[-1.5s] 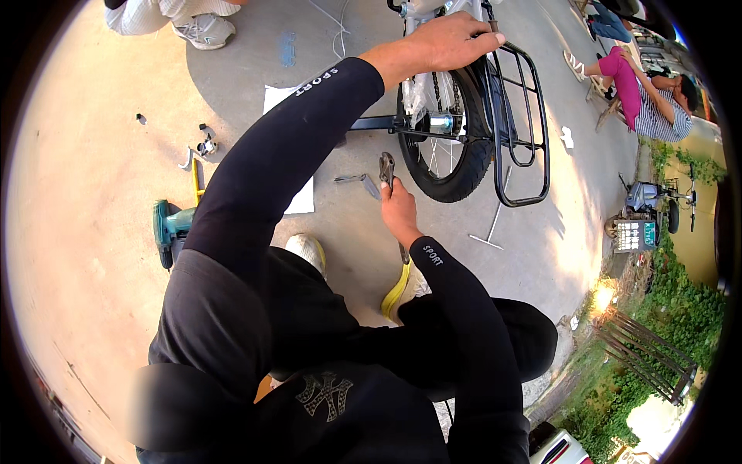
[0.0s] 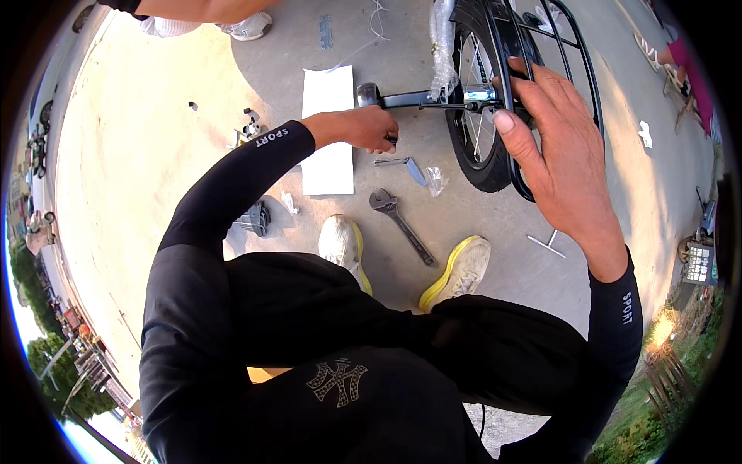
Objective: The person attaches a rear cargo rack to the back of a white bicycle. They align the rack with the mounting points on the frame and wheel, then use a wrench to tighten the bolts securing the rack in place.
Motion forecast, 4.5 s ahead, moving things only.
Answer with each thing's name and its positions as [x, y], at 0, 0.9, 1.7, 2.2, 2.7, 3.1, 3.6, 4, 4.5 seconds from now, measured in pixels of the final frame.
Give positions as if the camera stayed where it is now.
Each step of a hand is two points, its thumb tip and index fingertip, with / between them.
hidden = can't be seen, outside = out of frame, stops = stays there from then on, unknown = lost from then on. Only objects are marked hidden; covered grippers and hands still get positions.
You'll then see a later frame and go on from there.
adjustable wrench: [401, 225] [401, 225] [404, 224] [406, 218] [446, 159] [446, 150] [445, 132] [447, 148] [449, 133]
white bicycle with black rear rack: [493, 64] [509, 91] [503, 87] [484, 76] [477, 57] [487, 54] [484, 53] [487, 46] [490, 49]
small black nut cap: [392, 139] [359, 175] stops
left hand: [396, 147]/[391, 140] [415, 47]/[407, 42] [546, 30]/[529, 21] [533, 26]/[521, 11] [465, 47]/[462, 28] [447, 60]/[468, 59] [454, 55]/[465, 54] [458, 58]/[459, 54] [456, 54]/[456, 55]
right hand: [498, 121]/[521, 85] [511, 121]/[527, 101] [400, 235]/[408, 223] [399, 220]/[408, 209] [438, 142]/[446, 143] [438, 129]/[447, 134] [435, 125]/[447, 131] [438, 154]/[446, 163] [461, 137]/[455, 137]

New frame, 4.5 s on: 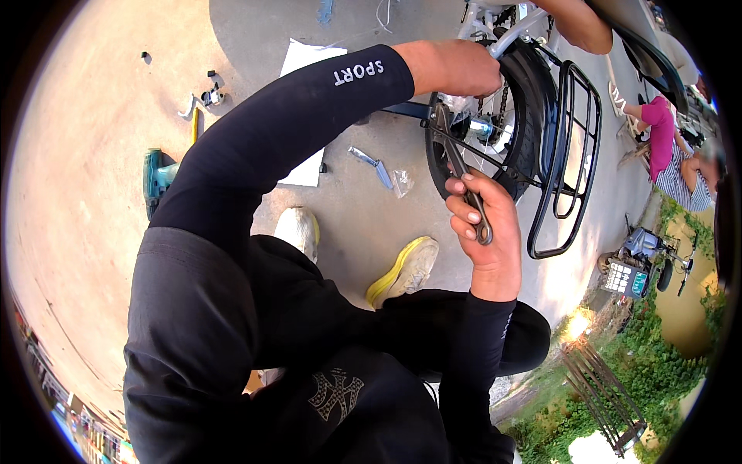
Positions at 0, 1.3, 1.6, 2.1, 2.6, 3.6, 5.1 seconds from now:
adjustable wrench: [461, 172] [422, 165] [418, 161] [420, 158] [461, 160] [406, 177] [439, 159]
right hand: [469, 176]/[462, 174] [408, 189]/[415, 188] [408, 184]/[413, 185] [410, 181]/[412, 186] [465, 154]/[443, 151] [399, 180]/[401, 182] [435, 167]/[443, 172]

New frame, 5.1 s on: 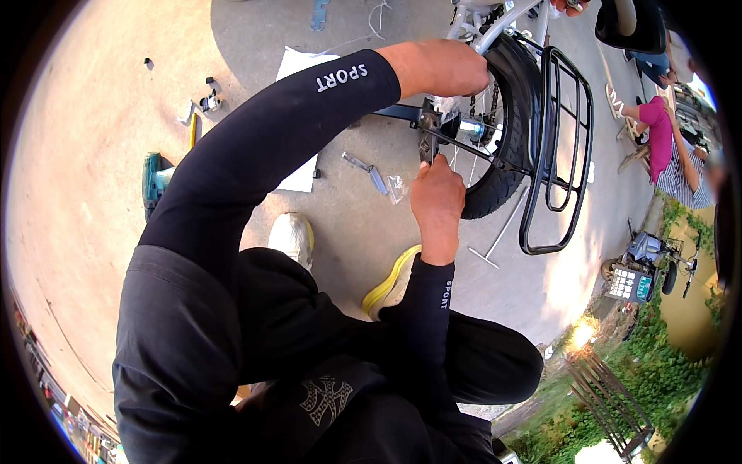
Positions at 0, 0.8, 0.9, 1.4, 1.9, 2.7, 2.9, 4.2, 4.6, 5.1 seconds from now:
adjustable wrench: [430, 157] [418, 171] [418, 169] [427, 162] [425, 157] [464, 152] [458, 186] [381, 242] stops
white bicycle with black rear rack: [496, 90] [495, 86] [496, 86] [496, 87] [496, 86] [494, 87] [492, 88] [494, 113] [494, 113] [494, 122]
left hand: [461, 85]/[458, 83] [460, 81]/[458, 80] [462, 80]/[459, 80] [459, 81]/[459, 80] [459, 82]/[458, 80] [456, 81]/[457, 81] [451, 78]/[457, 81] [413, 105]/[413, 125] [410, 102]/[411, 122] [418, 96]/[419, 120]
right hand: [426, 164]/[435, 170] [413, 156]/[418, 166] [411, 155]/[416, 165] [419, 145]/[423, 156] [416, 139]/[425, 145] [470, 132]/[439, 124] [468, 179]/[437, 157] [518, 161]/[548, 118] [523, 161]/[547, 116] [531, 163]/[565, 124]

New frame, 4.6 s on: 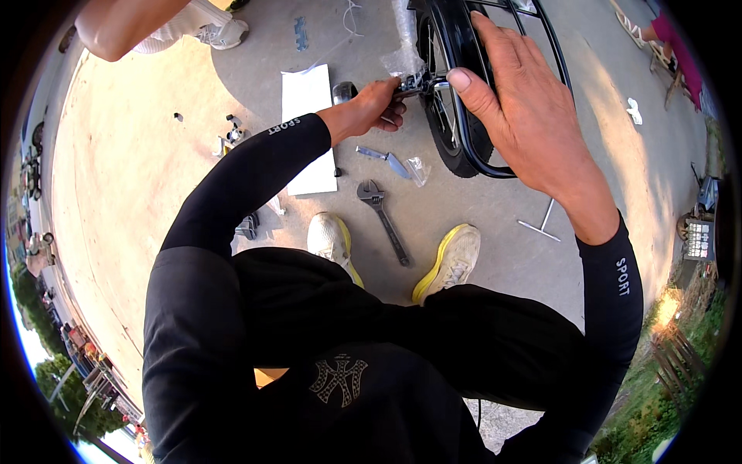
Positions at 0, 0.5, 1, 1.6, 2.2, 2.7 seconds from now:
right hand: [455, 75]/[478, 22] [470, 74]/[496, 17] [472, 70]/[497, 18] [476, 74]/[499, 22] [467, 74]/[499, 20] [466, 75]/[496, 20]

